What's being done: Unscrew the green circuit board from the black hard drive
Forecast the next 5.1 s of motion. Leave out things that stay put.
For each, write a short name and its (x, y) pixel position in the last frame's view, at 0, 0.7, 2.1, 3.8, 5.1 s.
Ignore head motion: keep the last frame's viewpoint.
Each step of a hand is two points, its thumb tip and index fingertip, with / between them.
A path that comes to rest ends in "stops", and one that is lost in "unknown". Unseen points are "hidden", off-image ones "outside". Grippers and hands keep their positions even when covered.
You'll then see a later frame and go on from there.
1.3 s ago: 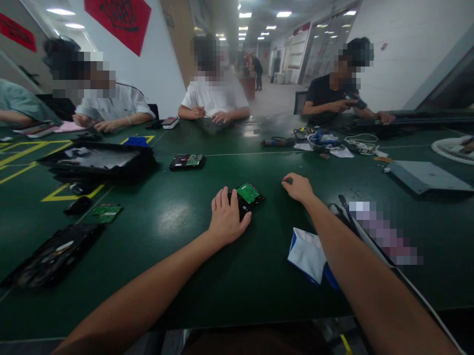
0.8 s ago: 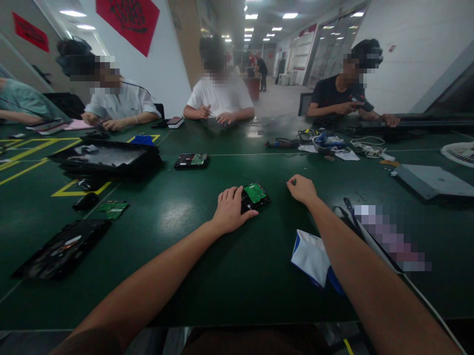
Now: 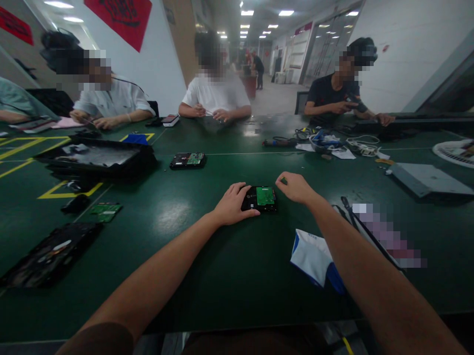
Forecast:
yellow and black screwdriver: (286, 182) (266, 191) (293, 192) hidden (275, 179)
left hand: (259, 214)/(253, 186) (258, 213)/(253, 187) (268, 210)/(255, 187) (261, 209)/(259, 192) (261, 210)/(260, 192)
right hand: (278, 182)/(277, 182) (259, 192)/(259, 192) (282, 177)/(285, 173) unknown

